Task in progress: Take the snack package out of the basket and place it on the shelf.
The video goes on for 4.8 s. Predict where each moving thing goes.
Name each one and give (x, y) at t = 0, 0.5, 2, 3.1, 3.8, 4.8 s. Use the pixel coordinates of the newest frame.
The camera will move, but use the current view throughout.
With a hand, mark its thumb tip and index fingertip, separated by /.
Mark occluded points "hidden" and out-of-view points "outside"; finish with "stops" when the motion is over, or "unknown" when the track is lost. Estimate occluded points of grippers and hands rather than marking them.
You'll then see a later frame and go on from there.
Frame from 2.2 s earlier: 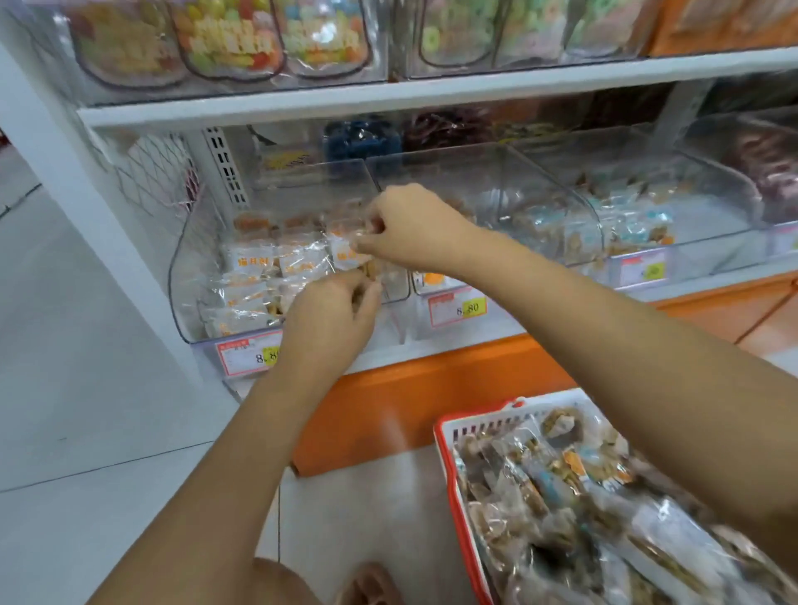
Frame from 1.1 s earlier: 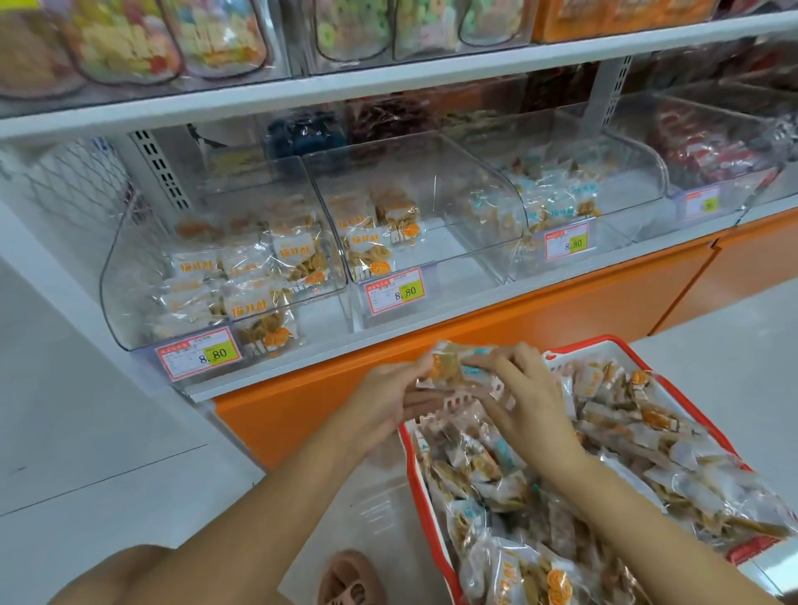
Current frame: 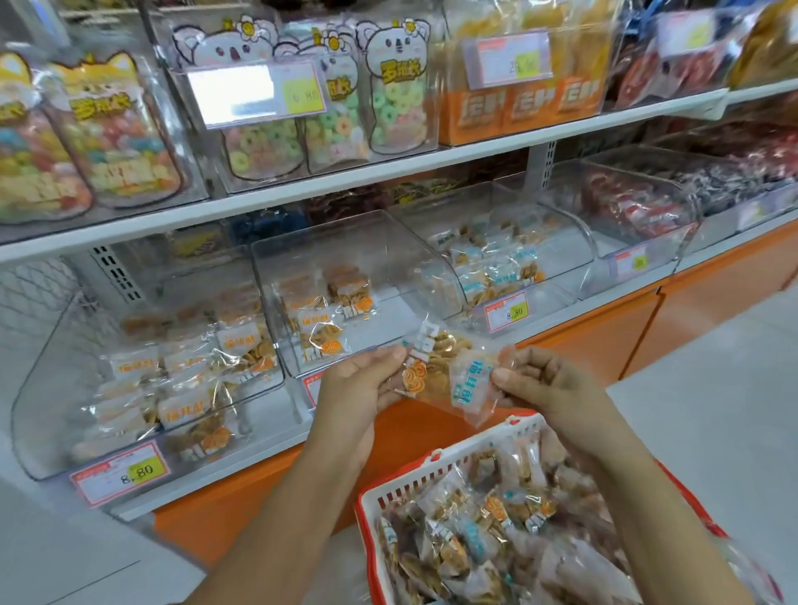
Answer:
clear snack packet with blue label: (451, 371) (514, 291) hidden hidden hidden hidden
clear snack packet with orange label: hidden hidden hidden (404, 433) (357, 451) (243, 348)
left hand: (402, 348)/(409, 348) (469, 297)/(483, 294) (441, 509)/(426, 524) (410, 477)/(414, 443) (358, 394)/(351, 392) (209, 393)/(214, 422)
right hand: (492, 375)/(497, 379) (526, 301)/(524, 283) (556, 502)/(559, 487) (433, 420)/(428, 364) (361, 425)/(353, 390) (243, 316)/(239, 317)

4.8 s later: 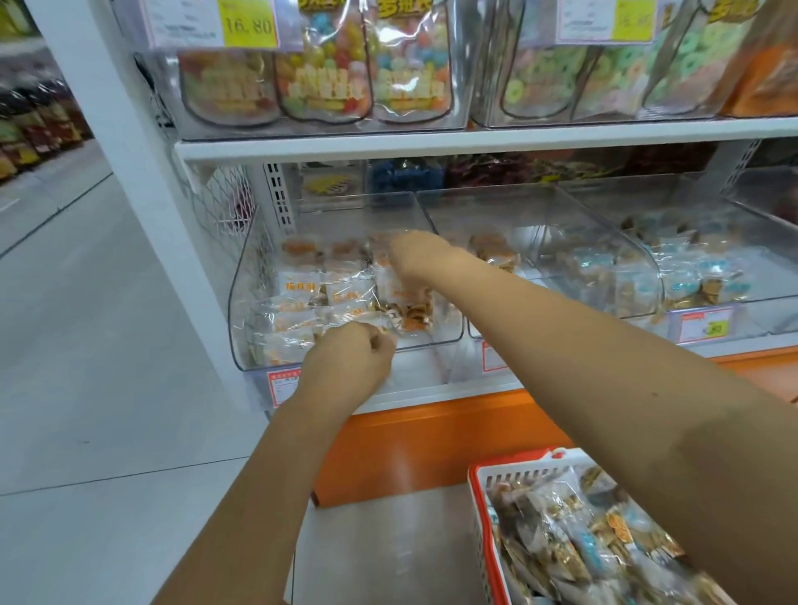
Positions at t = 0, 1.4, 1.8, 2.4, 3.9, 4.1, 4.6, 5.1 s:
clear snack packet with blue label: hidden hidden hidden hidden (622, 473) (660, 443) (752, 235) (653, 292)
left hand: (383, 333)/(382, 362) (438, 325)/(423, 337) (434, 304)/(426, 329) (498, 563)/(483, 568) (633, 475)/(629, 458) (658, 447)/(654, 451) (606, 317)/(593, 287) (599, 318)/(595, 305)
right hand: (415, 264)/(405, 265) (402, 271)/(399, 272) (437, 266)/(459, 277) (547, 554)/(554, 544) (663, 438)/(638, 443) (688, 394)/(668, 411) (750, 253)/(757, 220) (670, 312)/(652, 297)

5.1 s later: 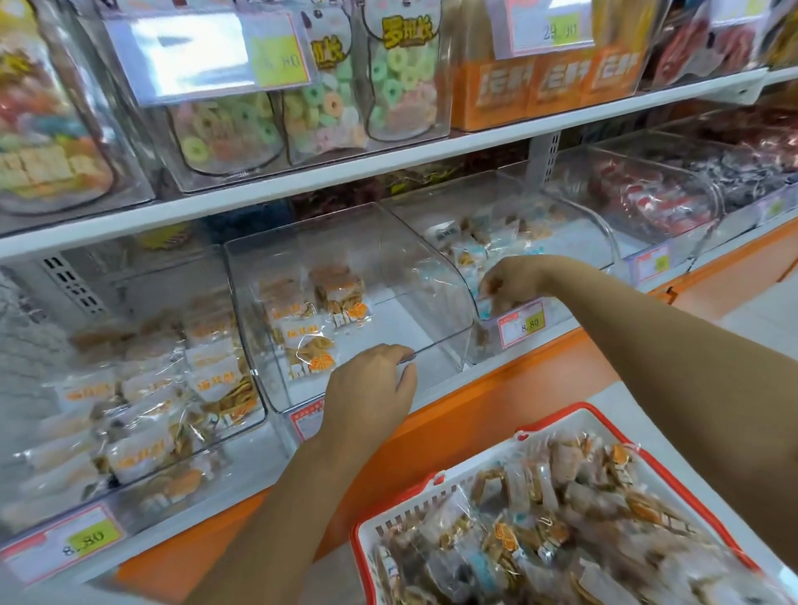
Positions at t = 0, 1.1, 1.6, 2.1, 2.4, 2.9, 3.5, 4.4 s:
clear snack packet with blue label: hidden hidden (453, 538) (508, 456) (520, 402) (528, 220) (531, 286) hidden
left hand: (413, 350)/(415, 332) (374, 571)/(367, 588) (407, 555)/(397, 568) (510, 479)/(504, 465) (519, 408)/(499, 394) (447, 328)/(439, 293) (440, 342)/(447, 320) (417, 531)/(405, 546)
right hand: (500, 312)/(486, 298) (479, 556)/(493, 539) (489, 527)/(474, 528) (537, 488)/(565, 470) (526, 440)/(514, 392) (527, 236)/(532, 235) (554, 291)/(558, 290) (547, 484)/(550, 471)

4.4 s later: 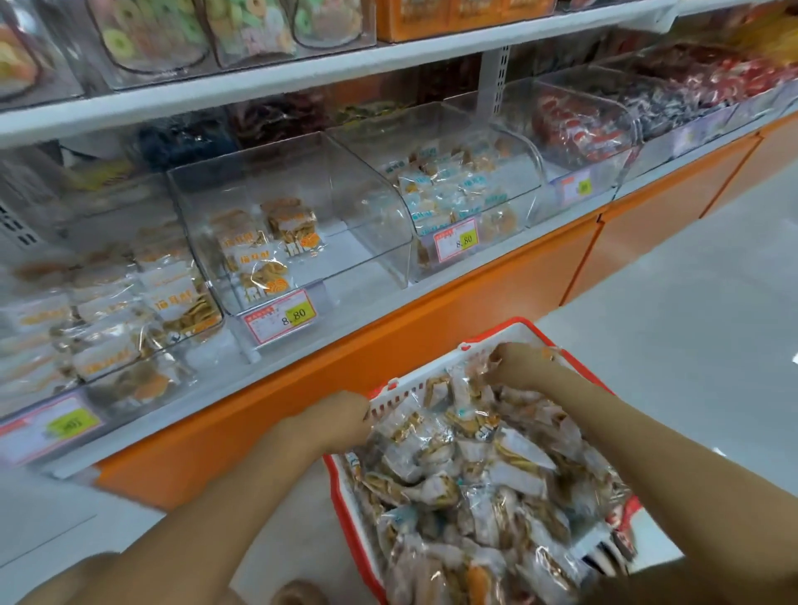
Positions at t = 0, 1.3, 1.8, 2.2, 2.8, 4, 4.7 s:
clear snack packet with blue label: hidden (415, 313) (445, 323) (517, 155) (501, 162) (488, 195) hidden
left hand: (370, 421)/(361, 434) (423, 330)/(407, 329) (451, 300)/(436, 297) (412, 240)/(417, 234) (394, 269)/(402, 251) (392, 269)/(400, 251) (401, 373)/(400, 363)
right hand: (481, 378)/(485, 370) (446, 322)/(435, 257) (461, 324)/(447, 291) (515, 181)/(514, 163) (497, 172)/(487, 140) (512, 206)/(470, 183) (496, 251)/(477, 248)

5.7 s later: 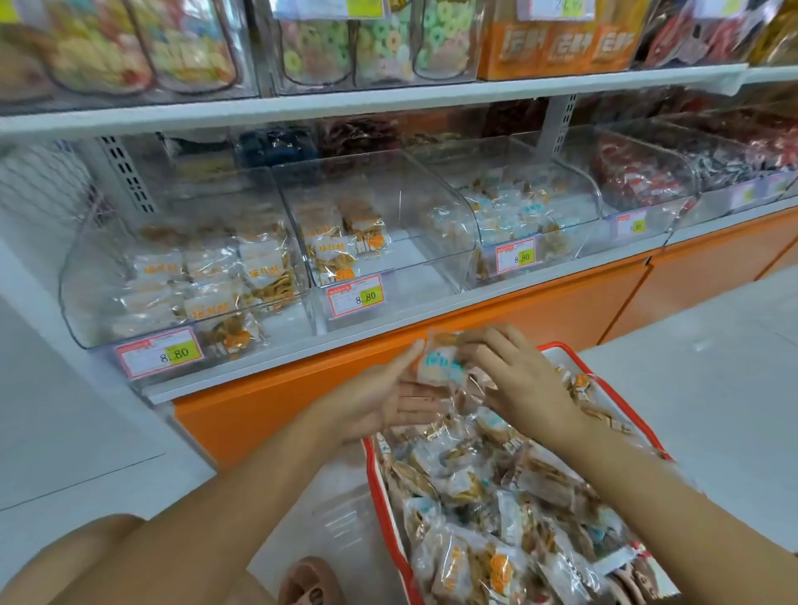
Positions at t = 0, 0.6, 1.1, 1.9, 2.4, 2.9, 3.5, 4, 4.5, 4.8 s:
clear snack packet with blue label: (445, 364) (444, 328) (504, 229) (617, 170) (561, 182) (563, 177) hidden hidden hidden hidden
clear snack packet with orange label: hidden hidden hidden hidden hidden hidden hidden (584, 382) (560, 266) (518, 250)
left hand: (428, 347)/(446, 380) (453, 311)/(440, 294) (527, 223)/(499, 203) (603, 171)/(565, 183) (592, 177)/(558, 201) (595, 177)/(584, 195) (546, 373)/(549, 387) (571, 392)/(536, 381) (540, 277)/(534, 275) (482, 245)/(481, 241)
right hand: (460, 379)/(462, 354) (451, 346)/(416, 275) (495, 267)/(517, 231) (603, 180)/(614, 176) (553, 194)/(553, 187) (570, 181)/(567, 182) (581, 347)/(605, 342) (617, 390)/(606, 388) (586, 271)/(565, 267) (543, 240)/(517, 234)

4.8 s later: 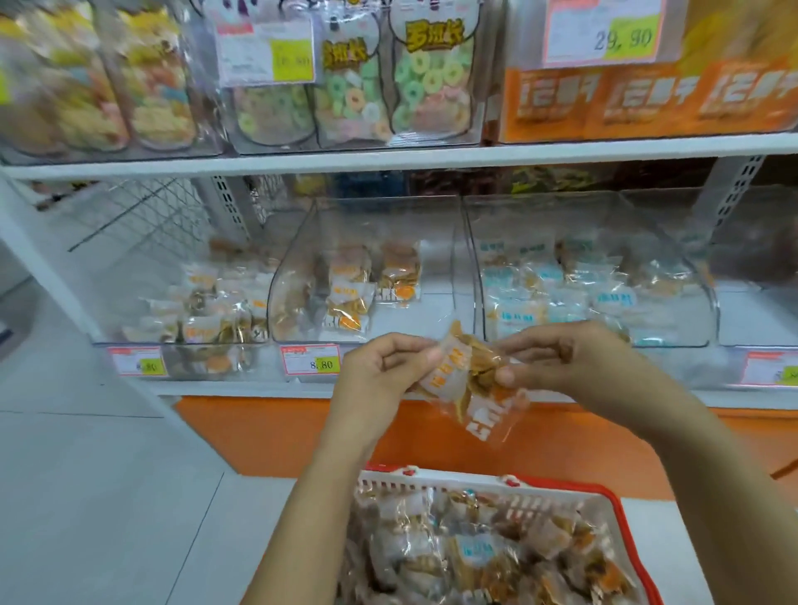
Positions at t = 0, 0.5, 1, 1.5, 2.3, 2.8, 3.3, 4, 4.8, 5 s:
clear snack packet with orange label: (471, 380) (397, 264) (396, 287) (387, 285) (391, 291) (391, 291) (391, 291) (391, 291) hidden hidden
clear snack packet with orange label: hidden hidden hidden hidden hidden hidden (481, 449) (291, 378) (242, 302) (249, 308)
left hand: (439, 354)/(438, 350) (346, 287)/(356, 292) (363, 322)/(359, 329) (369, 324)/(359, 316) (398, 561)/(389, 585) (436, 585)/(422, 583) (487, 490)/(488, 475) (248, 340)/(244, 404) (195, 367)/(183, 333) (194, 365)/(186, 334)
right hand: (498, 384)/(485, 356) (397, 258)/(422, 262) (393, 302)/(401, 302) (399, 296)/(397, 301) (482, 517)/(499, 532) (523, 604)/(525, 579) (528, 454)/(522, 405) (327, 388)/(342, 361) (234, 283)/(240, 270) (249, 280)/(242, 275)

